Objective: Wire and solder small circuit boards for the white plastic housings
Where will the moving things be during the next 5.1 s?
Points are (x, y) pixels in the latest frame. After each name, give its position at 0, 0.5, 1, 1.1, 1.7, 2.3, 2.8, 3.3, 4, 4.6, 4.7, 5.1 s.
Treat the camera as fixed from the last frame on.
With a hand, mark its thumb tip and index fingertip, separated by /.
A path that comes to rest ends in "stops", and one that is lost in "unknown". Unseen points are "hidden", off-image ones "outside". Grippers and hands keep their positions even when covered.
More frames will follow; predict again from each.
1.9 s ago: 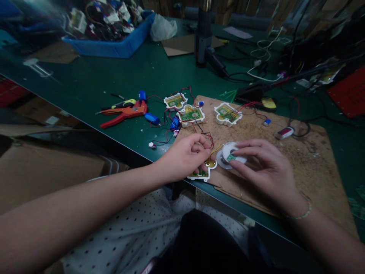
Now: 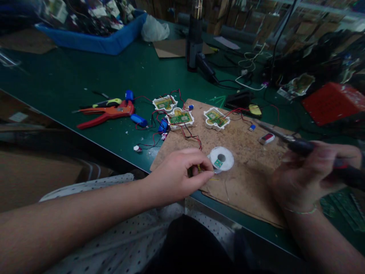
black and red soldering iron: (308, 148) (297, 154) (287, 159) (286, 160) (272, 168) (268, 168) stops
right hand: (322, 146)/(314, 151) (297, 150)/(297, 155) (300, 150)/(292, 159) (295, 151)/(293, 161) (274, 161)/(277, 166) (269, 160)/(275, 165) (268, 158)/(272, 163) (267, 158)/(271, 165) stops

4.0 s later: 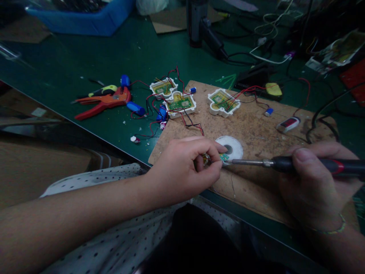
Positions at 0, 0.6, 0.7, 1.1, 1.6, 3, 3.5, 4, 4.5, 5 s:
black and red soldering iron: (290, 164) (291, 164) (291, 165) (290, 166) (290, 167) (298, 166) (297, 166) (306, 156) (317, 142) (265, 144)
left hand: (215, 167)/(217, 168) (216, 166)/(218, 169) (217, 166)/(217, 169) (216, 167)/(216, 170) (217, 166)/(218, 168) (215, 166)/(217, 169) (215, 167)/(217, 169) (214, 168)/(218, 170) (216, 166)/(217, 170) (215, 165)/(220, 159)
right hand: (290, 150)/(295, 159) (292, 153)/(299, 160) (293, 152)/(299, 160) (290, 153)/(296, 163) (291, 155)/(297, 162) (307, 156)/(312, 164) (302, 155)/(308, 165) unknown

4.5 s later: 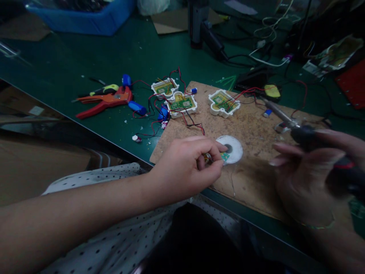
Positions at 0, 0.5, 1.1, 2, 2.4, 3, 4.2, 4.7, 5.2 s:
black and red soldering iron: (314, 142) (265, 143) (260, 144) (260, 146) (260, 146) (258, 146) (252, 147) (253, 146) (258, 146)
left hand: (218, 165)/(219, 168) (216, 163)/(221, 157) (209, 154)/(209, 153) (216, 164)/(217, 162) (215, 153)/(216, 153) (207, 152)/(196, 142) (188, 165)/(197, 167) (210, 157)/(210, 157) (219, 164)/(219, 160)
right hand: (308, 149)/(321, 129) (229, 158)/(259, 114) (227, 159)/(249, 118) (227, 156)/(247, 120) (227, 157)/(246, 121) (227, 158)/(244, 121) (225, 160)/(239, 124) (224, 160)/(241, 123) (227, 157)/(243, 122)

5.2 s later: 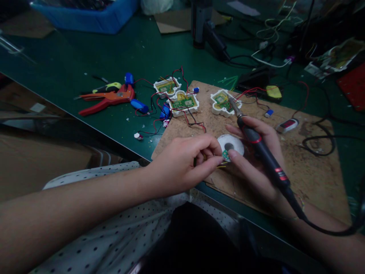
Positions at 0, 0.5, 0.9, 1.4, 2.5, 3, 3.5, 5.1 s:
black and red soldering iron: (259, 145) (260, 145) (260, 145) (260, 145) (262, 144) (310, 129) (299, 142) (289, 154)
left hand: (220, 162)/(220, 158) (221, 160)/(220, 161) (219, 154)/(218, 155) (220, 150)/(214, 153) (223, 159)/(221, 163) (221, 160)/(222, 162) stops
right hand: (228, 155)/(245, 121) (230, 156)/(247, 122) (229, 156)/(247, 122) (229, 156)/(245, 122) (231, 156)/(250, 121) outside/(299, 113) (315, 126)/(297, 143) (301, 140)/(287, 149)

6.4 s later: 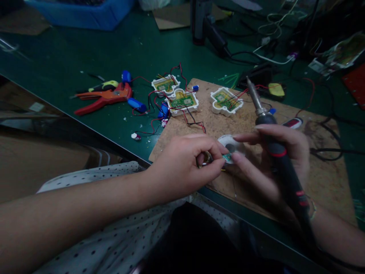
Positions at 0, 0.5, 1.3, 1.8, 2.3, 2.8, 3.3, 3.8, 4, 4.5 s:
black and red soldering iron: (277, 152) (269, 152) (259, 153) (258, 152) (258, 152) (257, 154) (264, 153) (266, 155) (270, 153) (295, 150)
white solder wire spool: (230, 149) (228, 152) (222, 152) (223, 151) (223, 151) (221, 151) (226, 150) (230, 151) stops
left hand: (220, 162)/(221, 166) (213, 159)/(218, 158) (185, 154)/(191, 158) (184, 153)/(188, 158) (186, 151)/(190, 155) (204, 149)/(206, 153) (216, 162)/(215, 164) (219, 162)/(221, 163) (220, 164)/(223, 168) (221, 164)/(220, 166)
right hand: (232, 161)/(258, 127) (230, 162)/(244, 131) (230, 165)/(241, 134) (231, 164)/(242, 135) (231, 163)/(241, 136) (229, 162)/(237, 135) (231, 159)/(243, 133) (230, 163)/(246, 132) (231, 163)/(253, 128) (248, 153)/(278, 122)

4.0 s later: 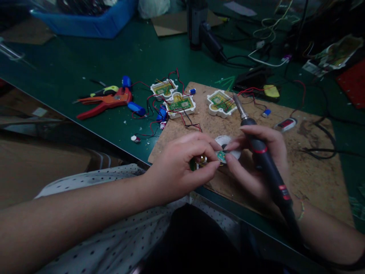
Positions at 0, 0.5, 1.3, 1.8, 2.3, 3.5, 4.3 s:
black and red soldering iron: (261, 152) (282, 148) (285, 153) (283, 154) (282, 155) hidden (260, 147)
left hand: (215, 163)/(218, 167) (216, 163)/(215, 165) (213, 164)/(213, 166) (213, 164)/(213, 166) (214, 164)/(214, 166) (214, 164)/(214, 167) (215, 172)/(217, 157)
right hand: (226, 162)/(244, 128) (241, 153)/(266, 122) (303, 141)/(286, 149) (297, 142)/(279, 149) (298, 140)/(278, 149) unknown

